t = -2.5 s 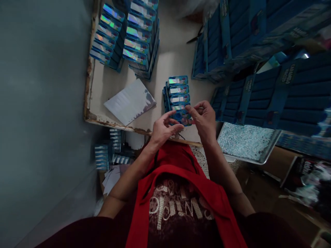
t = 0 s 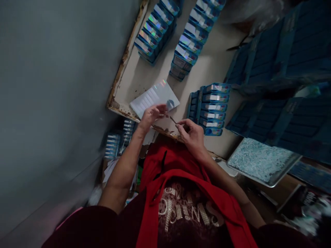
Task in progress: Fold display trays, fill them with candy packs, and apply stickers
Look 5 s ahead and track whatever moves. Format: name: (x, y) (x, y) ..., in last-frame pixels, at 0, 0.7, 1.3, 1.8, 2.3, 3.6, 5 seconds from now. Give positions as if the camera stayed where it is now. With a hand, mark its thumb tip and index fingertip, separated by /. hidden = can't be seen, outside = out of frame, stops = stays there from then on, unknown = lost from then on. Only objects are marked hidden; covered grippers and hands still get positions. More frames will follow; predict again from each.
holographic sticker sheet: (154, 100) (154, 100) (154, 100) (154, 100) (154, 100) (154, 100) (154, 107)
blue tray of candy packs: (214, 109) (214, 109) (214, 109) (217, 106) outside (199, 21) (199, 21)
holographic sticker strip: (173, 120) (208, 133) (209, 132) (213, 130) (194, 21) (188, 19) (188, 19)
holographic sticker strip: hidden hidden hidden hidden (229, 85) (199, 93) (201, 94)
left hand: (164, 108)/(166, 107) (210, 133)/(203, 133) (196, 114)/(188, 114) (220, 100)/(204, 101) (215, 28)/(202, 39) (195, 92)/(193, 95) (149, 96)/(147, 96)
right hand: (177, 124)/(176, 126) (218, 132)/(214, 134) (231, 127)/(219, 123) (235, 107)/(219, 116) (254, 32)/(223, 59) (206, 92)/(209, 89) (164, 106)/(163, 106)

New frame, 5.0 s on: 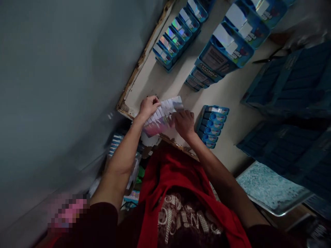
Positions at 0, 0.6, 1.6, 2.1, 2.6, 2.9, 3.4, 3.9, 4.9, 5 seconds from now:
holographic sticker sheet: (163, 116) (159, 111) (159, 111) (159, 111) (159, 111) (160, 113) (160, 124) (160, 120) (161, 113) (161, 113)
holographic sticker strip: hidden (204, 128) (217, 118) (214, 117) stops
holographic sticker strip: hidden (208, 141) (223, 134) (213, 126) (210, 124) hidden hidden hidden (211, 124) (211, 124)
left hand: (159, 104)/(158, 104) (205, 127)/(197, 127) (215, 124)/(207, 121) (211, 123)/(203, 127) (203, 117)/(200, 117) (170, 103)/(164, 97) (169, 105)/(167, 103) (168, 107)/(168, 104) (191, 126)/(187, 125) (195, 133)/(188, 131)
right hand: (174, 117)/(172, 116) (211, 129)/(209, 131) (228, 120)/(234, 126) (217, 124)/(225, 124) (217, 122)/(225, 125) (207, 121)/(206, 118) (175, 110)/(170, 102) (180, 118)/(179, 117) (197, 134)/(198, 136) (200, 137)/(200, 139)

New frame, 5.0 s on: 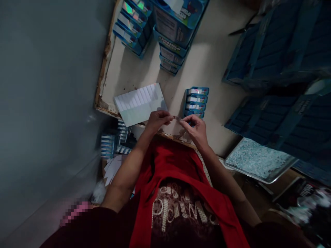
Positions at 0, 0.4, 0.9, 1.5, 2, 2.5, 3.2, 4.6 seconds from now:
holographic sticker sheet: (141, 104) (141, 104) (141, 104) (147, 110) (142, 109) (143, 108) (143, 108) (143, 113)
holographic sticker strip: (176, 118) (192, 116) stops
holographic sticker strip: hidden hidden hidden hidden (167, 110) (183, 131) (191, 122) hidden
left hand: (175, 118)/(170, 118) (187, 114)/(183, 117) (185, 110)/(181, 108) (152, 89)/(153, 92) (156, 87)/(151, 85) (180, 129)/(176, 131) (189, 119)/(185, 118) (127, 120)/(124, 113)
right hand: (181, 121)/(183, 123) (200, 114)/(198, 117) (198, 112)/(208, 113) (157, 92)/(154, 85) (170, 113)/(170, 110) (190, 129)/(189, 132) (196, 119)/(204, 121) (161, 117)/(160, 107)

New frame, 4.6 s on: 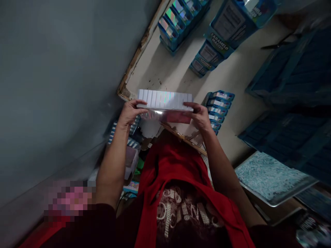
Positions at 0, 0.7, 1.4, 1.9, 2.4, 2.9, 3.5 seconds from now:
holographic sticker sheet: (165, 106) (171, 121) (175, 113) (176, 107) (180, 106) (170, 94) (172, 89)
holographic sticker strip: hidden hidden hidden hidden hidden (166, 113) (202, 136)
left hand: (149, 111)/(146, 104) (153, 97)/(152, 99) (164, 99)/(160, 99) (153, 93)/(152, 96) (152, 97)/(153, 96) (148, 89)/(145, 87) (197, 134)/(193, 135)
right hand: (183, 113)/(183, 104) (189, 103)/(189, 102) (182, 92)/(184, 95) (165, 91)/(162, 84) (154, 105)/(150, 99) (169, 117)/(170, 119) (210, 136)/(207, 139)

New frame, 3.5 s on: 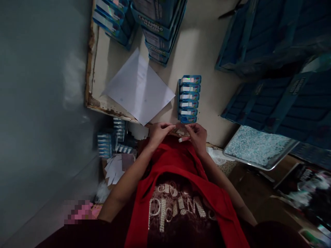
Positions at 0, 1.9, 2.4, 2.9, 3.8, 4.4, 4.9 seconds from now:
stack of blue candy trays: (295, 110) hidden hidden (202, 110) stops
holographic sticker strip: (184, 139) hidden hidden hidden (211, 98) (202, 87) (207, 87)

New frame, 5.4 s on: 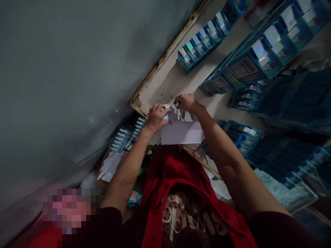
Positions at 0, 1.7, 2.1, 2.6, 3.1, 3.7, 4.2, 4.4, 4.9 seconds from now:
holographic sticker sheet: (180, 125) (177, 112) (180, 106) (180, 106) (180, 106) (180, 106) (180, 106) (180, 106) (177, 122)
holographic sticker strip: hidden (189, 127) (223, 147) (239, 138) (243, 139) stops
holographic sticker strip: hidden hidden (238, 169) (246, 168) (253, 166) (261, 164) (238, 148) stops
left hand: (170, 115)/(167, 111) (169, 95)/(160, 92) (222, 142)/(212, 141) (242, 135)/(230, 132) (255, 160)/(242, 143) (252, 158)/(237, 157) (236, 144)/(223, 140) (222, 121)/(210, 116) (170, 111)/(170, 115)
right hand: (178, 107)/(174, 104) (193, 134)/(197, 132) (234, 149)/(230, 152) (246, 138)/(247, 143) (292, 152)/(275, 157) (263, 164)/(266, 162) unknown

